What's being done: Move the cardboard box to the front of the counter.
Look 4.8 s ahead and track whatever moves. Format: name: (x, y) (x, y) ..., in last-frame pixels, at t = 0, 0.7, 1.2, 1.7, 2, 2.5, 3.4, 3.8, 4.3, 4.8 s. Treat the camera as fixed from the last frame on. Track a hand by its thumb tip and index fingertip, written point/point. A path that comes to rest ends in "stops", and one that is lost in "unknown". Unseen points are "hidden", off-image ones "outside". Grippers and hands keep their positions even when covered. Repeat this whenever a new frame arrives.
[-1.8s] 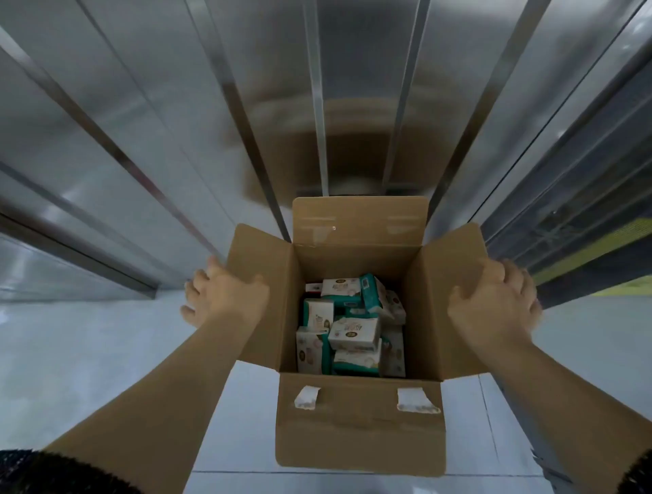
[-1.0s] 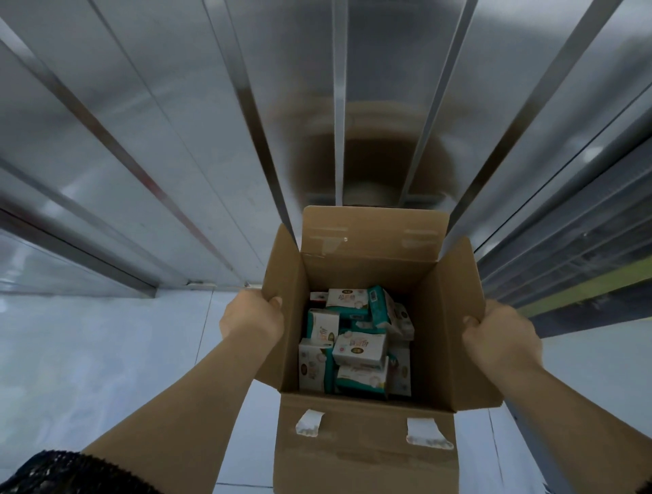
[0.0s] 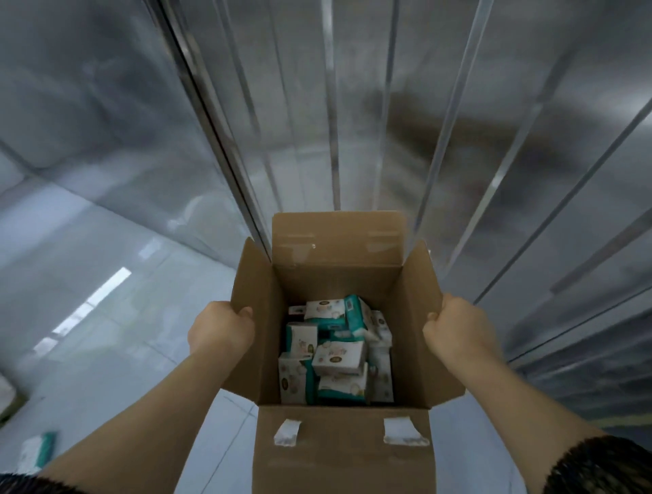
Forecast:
open cardboard box: (341, 346) (193, 378) outside outside outside hidden hidden hidden hidden hidden
left hand: (241, 304)/(238, 323) (13, 414)/(14, 445) outside unknown
right hand: (435, 312)/(439, 318) (277, 267)/(278, 272) (54, 321)/(62, 320) outside outside outside unknown

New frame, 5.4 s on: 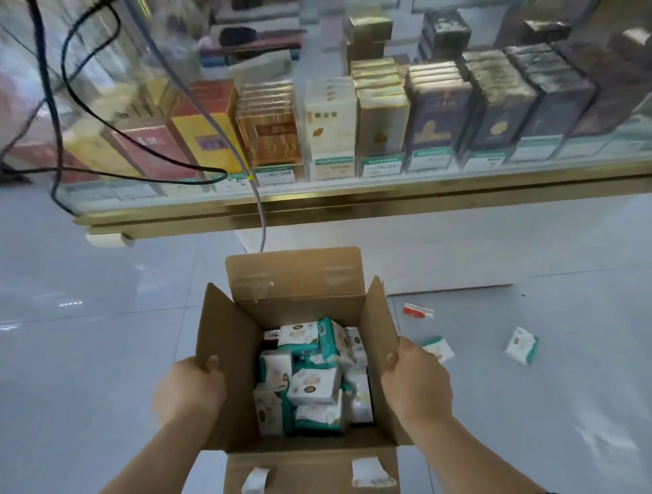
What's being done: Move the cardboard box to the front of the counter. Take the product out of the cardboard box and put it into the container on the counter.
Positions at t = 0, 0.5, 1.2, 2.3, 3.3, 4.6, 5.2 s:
open cardboard box: (304, 372) (347, 384) (347, 384) (347, 379) (329, 288) stops
white and teal tissue pack: (314, 386) (314, 386) (314, 386) (314, 386) (350, 386) (309, 316) hidden
left hand: (210, 355)/(206, 373) (270, 364)/(264, 378) (254, 372)/(223, 349) (284, 393)/(284, 388) (343, 371)/(334, 379) (324, 313)/(311, 296) unknown
right hand: (390, 347)/(392, 351) (417, 355)/(418, 356) (428, 351)/(441, 331) (403, 364)/(403, 368) (363, 345)/(358, 332) (361, 266)/(343, 248) unknown

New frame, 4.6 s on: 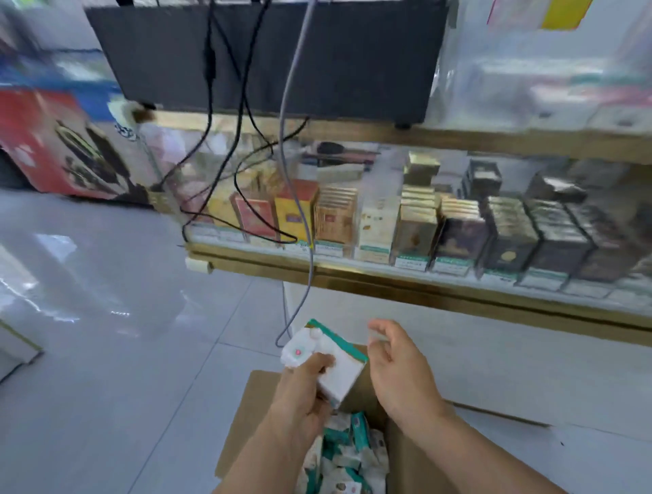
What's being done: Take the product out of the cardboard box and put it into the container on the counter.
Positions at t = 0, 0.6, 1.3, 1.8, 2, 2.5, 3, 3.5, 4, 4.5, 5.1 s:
white and teal tissue pack: (324, 362) hidden hidden outside outside (596, 5) (586, 26) (598, 18) (598, 18) hidden hidden
left hand: (336, 365)/(329, 350) outside unknown
right hand: (372, 332)/(363, 316) outside unknown

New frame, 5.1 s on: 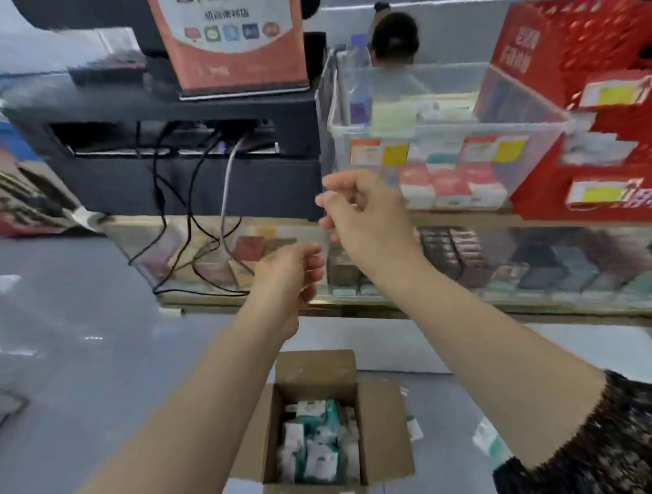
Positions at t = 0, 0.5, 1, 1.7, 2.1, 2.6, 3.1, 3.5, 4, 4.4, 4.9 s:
white and teal tissue pack: (335, 419) (335, 419) (337, 418) (323, 424) (316, 425) (296, 375) (325, 109) outside outside (399, 68) (391, 112)
left hand: (317, 248)/(323, 252) (319, 393)/(323, 394) (341, 415)/(337, 420) (319, 418)/(322, 410) (312, 416)/(308, 396) (301, 369)/(257, 333) (386, 159)/(326, 135) outside outside outside outside
right hand: (326, 193)/(320, 183) (326, 358)/(320, 353) (337, 391)/(333, 387) (324, 386)/(318, 382) (315, 391)/(312, 384) (306, 347)/(321, 322) (283, 114)/(369, 124) outside outside (393, 78)/(399, 37) (388, 120)/(370, 85)

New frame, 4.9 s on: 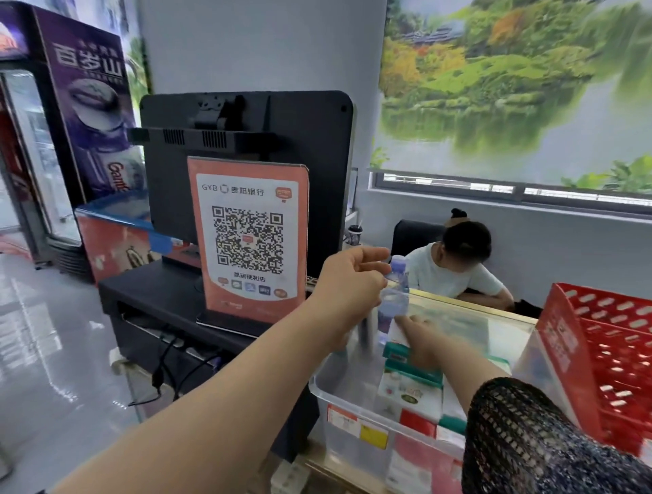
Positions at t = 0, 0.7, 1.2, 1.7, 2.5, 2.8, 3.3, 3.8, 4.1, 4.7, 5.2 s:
left hand: (375, 281)/(389, 254) (371, 284)/(384, 255) (361, 295)/(376, 269) (310, 341)/(318, 321) outside outside outside outside outside outside outside
right hand: (405, 356)/(397, 313) (415, 355)/(408, 332) (400, 305)/(420, 291) (361, 290)/(389, 299) outside outside outside outside outside outside outside/(258, 483)

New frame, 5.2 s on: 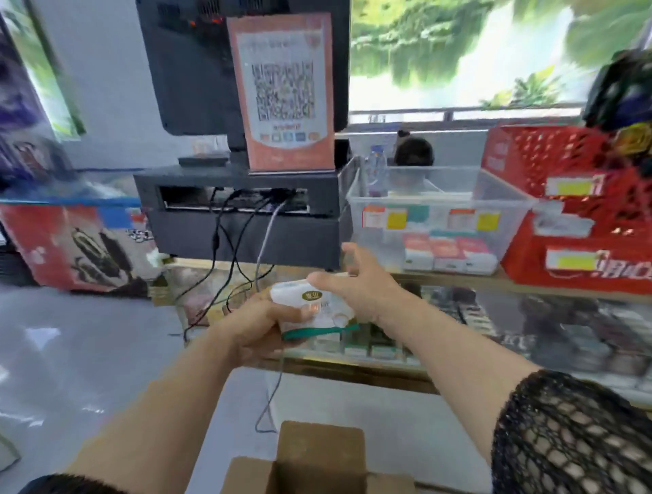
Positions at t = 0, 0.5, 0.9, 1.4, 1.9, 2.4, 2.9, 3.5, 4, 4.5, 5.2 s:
white and teal tissue pack: (416, 214) (416, 214) (416, 214) (416, 214) (416, 214) (416, 214) (416, 214) (416, 214) (416, 214) (403, 192) (412, 144)
white and teal tissue pack: (314, 309) (392, 20) outside (463, 90) (452, 144) (453, 148) (450, 139) (453, 135) (455, 134) (456, 124) (450, 137)
left hand: (317, 323)/(321, 296) (362, 145)/(368, 123) (377, 75)/(356, 74) (380, 98)/(379, 80) (399, 101)/(401, 81) (407, 107)/(409, 91) (403, 106)/(406, 90) (406, 118)/(408, 102) (405, 118)/(407, 102) (403, 118)/(405, 102) (405, 122)/(406, 108)
right hand: (307, 272)/(337, 241) (368, 115)/(392, 85) (425, 46)/(442, 34) (462, 130)/(478, 127) (451, 177)/(461, 174) (452, 178)/(464, 174) (445, 196)/(440, 190) (438, 203)/(422, 185) (437, 212)/(429, 212) (412, 211)/(397, 209) (437, 202)/(421, 188)

